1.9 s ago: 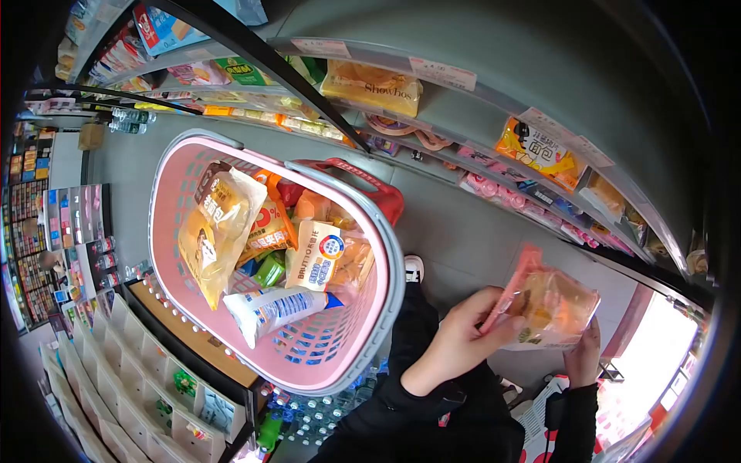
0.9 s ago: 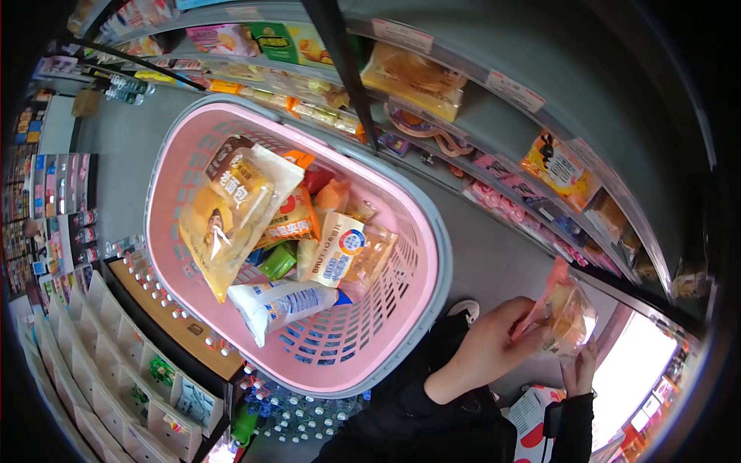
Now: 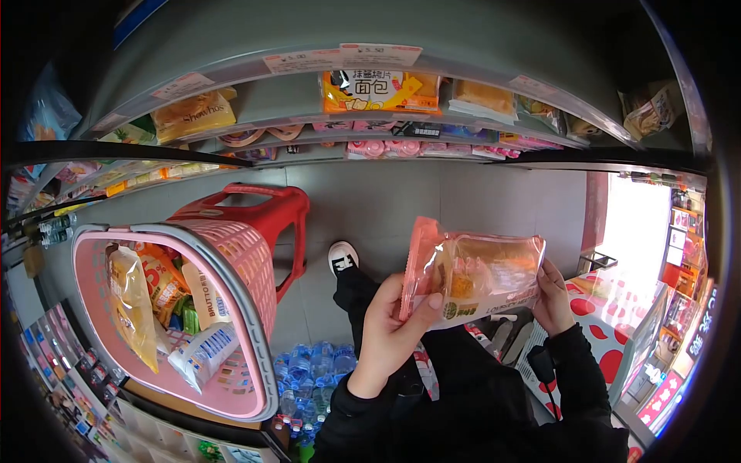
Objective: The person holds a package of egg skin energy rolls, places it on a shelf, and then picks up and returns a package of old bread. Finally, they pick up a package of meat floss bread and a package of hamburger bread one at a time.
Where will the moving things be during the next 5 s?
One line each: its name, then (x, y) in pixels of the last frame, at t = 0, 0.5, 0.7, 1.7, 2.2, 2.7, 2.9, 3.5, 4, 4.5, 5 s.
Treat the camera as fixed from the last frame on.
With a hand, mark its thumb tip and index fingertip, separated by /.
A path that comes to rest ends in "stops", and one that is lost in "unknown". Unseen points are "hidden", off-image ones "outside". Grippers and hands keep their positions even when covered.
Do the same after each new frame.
pink meat floss bread package: (478, 275) (473, 275) (462, 273) (452, 265) (458, 268) (470, 267) (467, 270) (534, 339) (583, 366) (616, 357) (623, 361)
left hand: (439, 298)/(430, 278) (433, 297)/(427, 280) (421, 301)/(416, 283) (404, 293)/(398, 275) (412, 295)/(406, 278) unknown
right hand: (542, 268)/(530, 251) (537, 267)/(525, 252) (530, 263)/(518, 248) (525, 255)/(513, 240) (529, 257)/(517, 243) (532, 259)/(521, 245) (535, 261)/(523, 246) (602, 309)/(591, 297) (627, 334)/(612, 323) (645, 330)/(632, 321) (654, 327)/(645, 312)

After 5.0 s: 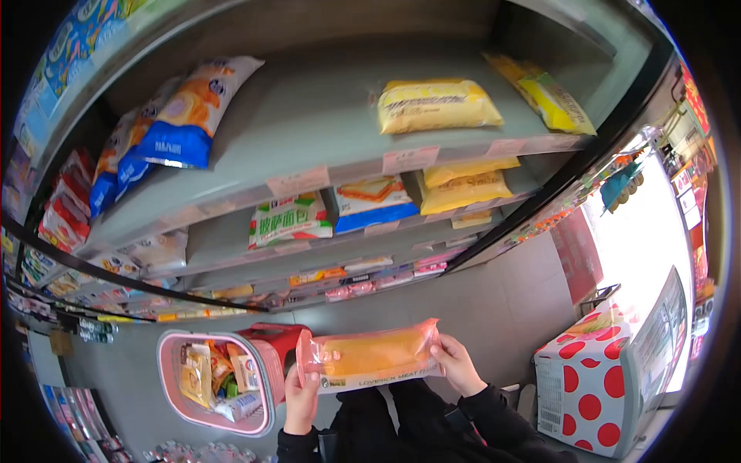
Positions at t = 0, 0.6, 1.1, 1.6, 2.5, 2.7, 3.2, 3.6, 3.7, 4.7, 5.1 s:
pink meat floss bread package: (370, 357) (348, 350) (348, 344) (363, 341) (375, 340) (376, 339) (365, 339) stops
left hand: (315, 374)/(312, 360) (311, 361)/(311, 355) (308, 353)/(306, 348) (322, 351)/(318, 341) (335, 350)/(329, 339) (338, 348)/(334, 339) (329, 350)/(327, 341) (326, 347)/(322, 339) (328, 348)/(324, 339) (320, 350)/(319, 341) (315, 353)/(317, 342)
right hand: (433, 346)/(425, 340) (399, 345)/(395, 341) (392, 339)/(389, 334) (405, 336)/(403, 330) (419, 336)/(417, 329) (423, 338)/(422, 329) (413, 335)/(410, 327) (416, 327)/(413, 322) (415, 323)/(411, 317) (408, 318)/(404, 315) (407, 322)/(406, 320)

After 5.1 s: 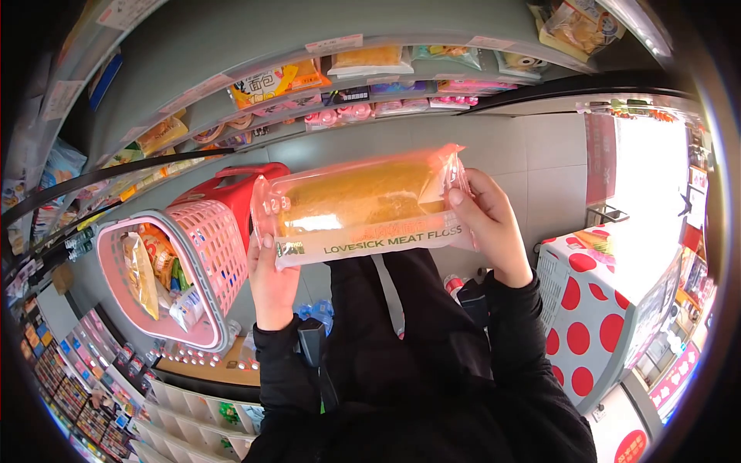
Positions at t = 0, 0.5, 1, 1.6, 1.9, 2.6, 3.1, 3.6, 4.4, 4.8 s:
pink meat floss bread package: (361, 208) (435, 196) (471, 183) (496, 193) (446, 204) (301, 215) (284, 216) (280, 217) (234, 268) (242, 264)
left hand: (263, 240)/(269, 214) (332, 226)/(326, 185) (399, 195)/(386, 167) (430, 206)/(412, 175) (382, 229)/(370, 202) (249, 241)/(248, 222) (237, 243)/(236, 228) (235, 248)/(236, 231) (174, 307)/(172, 276) (184, 303)/(185, 278)
right hand: (455, 192)/(448, 184) (513, 193)/(508, 181) (530, 193)/(523, 182) (555, 202)/(547, 189) (525, 203)/(515, 186) (383, 197)/(379, 185) (363, 189)/(361, 177) (354, 190)/(353, 179) (361, 244)/(352, 217) (360, 238)/(351, 212)

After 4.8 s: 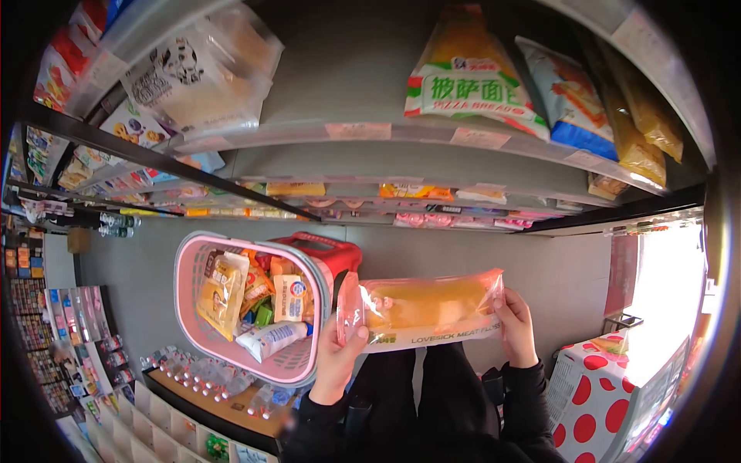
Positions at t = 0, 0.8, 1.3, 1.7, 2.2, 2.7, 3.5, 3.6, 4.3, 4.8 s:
pink meat floss bread package: (423, 309) (407, 310) (403, 309) (385, 300) (410, 323) (504, 308) (560, 298) (568, 302) (557, 302) (561, 314)
left hand: (363, 329)/(358, 311) (347, 329)/(342, 310) (345, 330)/(338, 309) (293, 340)/(289, 300) (228, 374)/(229, 298) (331, 351)/(326, 274) (421, 351)/(393, 251) (427, 356)/(407, 264) (415, 360)/(392, 272) (395, 373)/(385, 291)
right hand: (498, 302)/(489, 289) (486, 296)/(477, 284) (488, 293)/(479, 281) (521, 301)/(500, 266) (576, 339)/(559, 276) (593, 328)/(584, 284) (627, 315)/(621, 276) (633, 314)/(626, 274) (638, 305)/(631, 261) (634, 318)/(629, 275)

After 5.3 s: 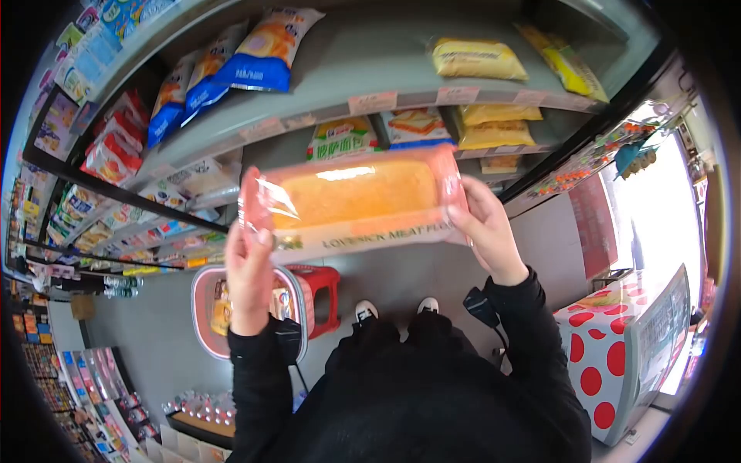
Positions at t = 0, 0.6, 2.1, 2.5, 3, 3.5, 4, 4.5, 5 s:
pink meat floss bread package: (353, 201) (339, 54) hidden hidden hidden (394, 68) stops
yellow and white old bread package: (221, 307) (221, 307) (221, 307) (228, 307) (224, 307) (238, 289) (370, 279) (398, 278) (425, 264)
left hand: (263, 231)/(259, 201) (239, 64)/(254, 66) (279, 325)/(278, 319) (219, 336)/(219, 336) (220, 330)/(225, 325) (201, 345)/(218, 317) (334, 330)/(334, 298) (376, 327)/(372, 301) (392, 289)/(397, 280)
right hand: (454, 207)/(447, 177) (423, 45)/(416, 45) (320, 302)/(313, 292) (240, 299)/(246, 299) (225, 287)/(226, 291) (250, 243)/(244, 245) (425, 236)/(401, 234) (451, 307)/(437, 291) (463, 284)/(452, 277)

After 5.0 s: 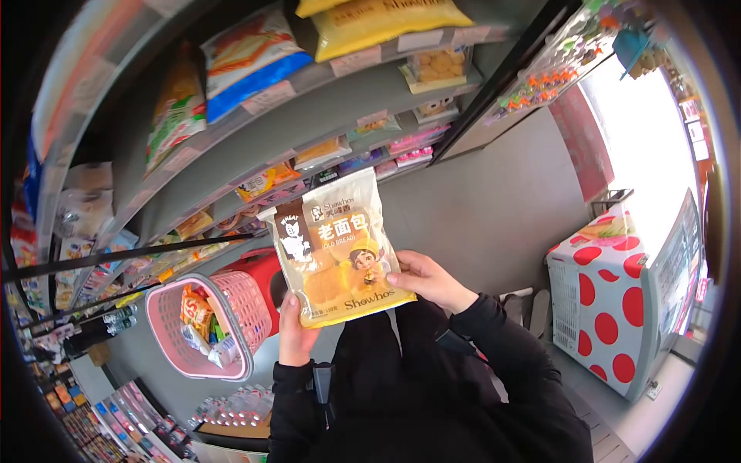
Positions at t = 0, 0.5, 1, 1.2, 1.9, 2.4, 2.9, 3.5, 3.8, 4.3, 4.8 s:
yellow and white old bread package: (338, 248) (369, 228) (352, 232) (340, 232) (344, 217) (413, 188) (414, 185) (421, 151) (334, 53) (202, 145) (150, 174)
left hand: (292, 297)/(307, 277) (325, 275)/(337, 256) (301, 294)/(316, 262) (291, 295)/(307, 261) (299, 282)/(312, 254) (358, 246)/(363, 224) (358, 231)/(365, 216) (341, 257)/(344, 204) (222, 158)/(270, 117) (143, 229)/(168, 190) (105, 230)/(121, 204)
right hand: (390, 278)/(378, 263) (415, 263)/(405, 250) (424, 277)/(409, 253) (419, 273)/(405, 248) (412, 261)/(403, 239) (461, 240)/(452, 218) (467, 221)/(449, 211) (499, 245)/(478, 203) (482, 106)/(448, 83) (365, 105)/(347, 67) (244, 70)/(255, 27)

